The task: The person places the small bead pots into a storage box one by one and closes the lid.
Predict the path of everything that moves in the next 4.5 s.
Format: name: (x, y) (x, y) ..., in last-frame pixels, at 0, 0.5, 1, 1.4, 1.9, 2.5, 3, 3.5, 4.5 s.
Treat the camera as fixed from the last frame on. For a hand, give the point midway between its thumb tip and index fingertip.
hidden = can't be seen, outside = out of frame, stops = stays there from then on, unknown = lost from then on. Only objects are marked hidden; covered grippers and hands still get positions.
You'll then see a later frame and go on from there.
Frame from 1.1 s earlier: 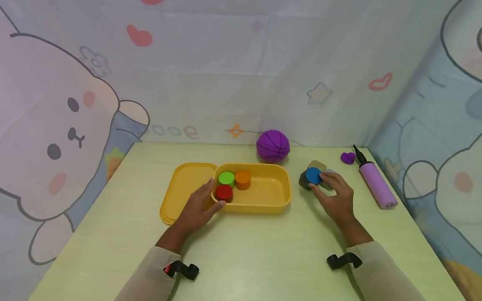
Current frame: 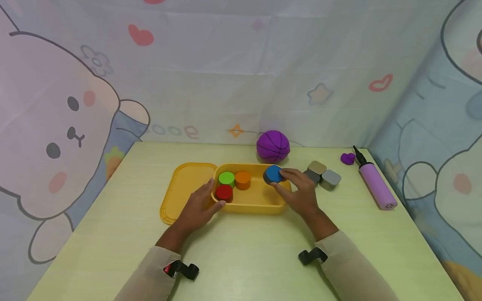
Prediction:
round bead pot with blue lid: (273, 176) (260, 182) (249, 191) (246, 194) (245, 195) (241, 194) stops
right hand: (272, 177) (259, 182) (248, 189) (247, 192) (248, 192) (246, 191) (246, 191) (245, 192) (254, 182)

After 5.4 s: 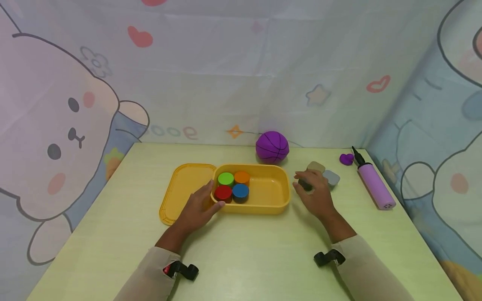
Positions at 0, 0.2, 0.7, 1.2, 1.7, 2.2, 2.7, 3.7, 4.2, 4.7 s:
dark gray square bead pot: (306, 183) (306, 183) (306, 183) (306, 183) (306, 183) (307, 179) (307, 179) (305, 179) (303, 174) (303, 169)
right hand: (289, 177) (294, 177) (306, 175) (306, 178) (305, 179) (304, 180) (303, 180) (301, 179) (301, 177) (300, 173)

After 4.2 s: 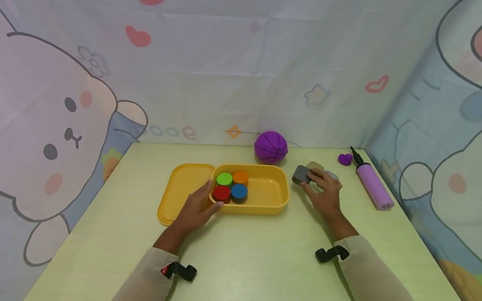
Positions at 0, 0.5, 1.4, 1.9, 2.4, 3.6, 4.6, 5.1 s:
dark gray square bead pot: (302, 175) (302, 170) (277, 171) (266, 177) (262, 181) (259, 181) stops
right hand: (299, 177) (299, 173) (277, 173) (266, 177) stops

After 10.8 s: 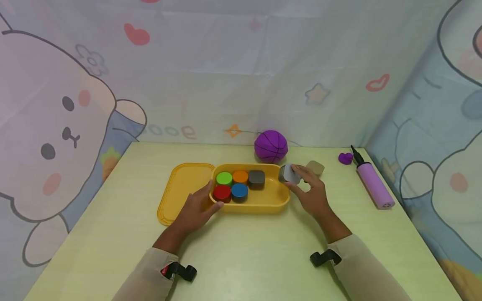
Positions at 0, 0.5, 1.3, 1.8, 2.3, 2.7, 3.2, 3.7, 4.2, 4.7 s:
light gray square bead pot: (289, 175) (269, 184) (263, 193) (262, 193) (257, 192) stops
right hand: (285, 174) (268, 181) (260, 191) (259, 190) (260, 190) (260, 190) (260, 188) (259, 186) (270, 176) (285, 170)

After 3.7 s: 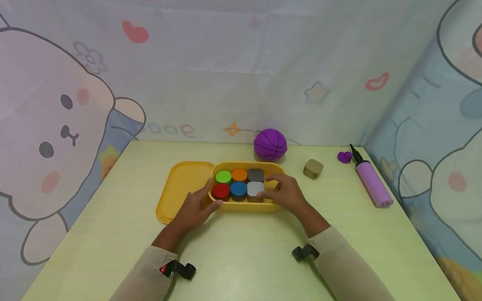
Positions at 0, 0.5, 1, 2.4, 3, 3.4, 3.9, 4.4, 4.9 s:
tan square bead pot: (313, 169) (313, 169) (313, 169) (312, 169) (312, 169) (312, 168) (311, 169) (307, 162) (294, 163)
right hand: (258, 185) (270, 174) (284, 169) (306, 166) (307, 167) (309, 167) (309, 167) (306, 162) (294, 164)

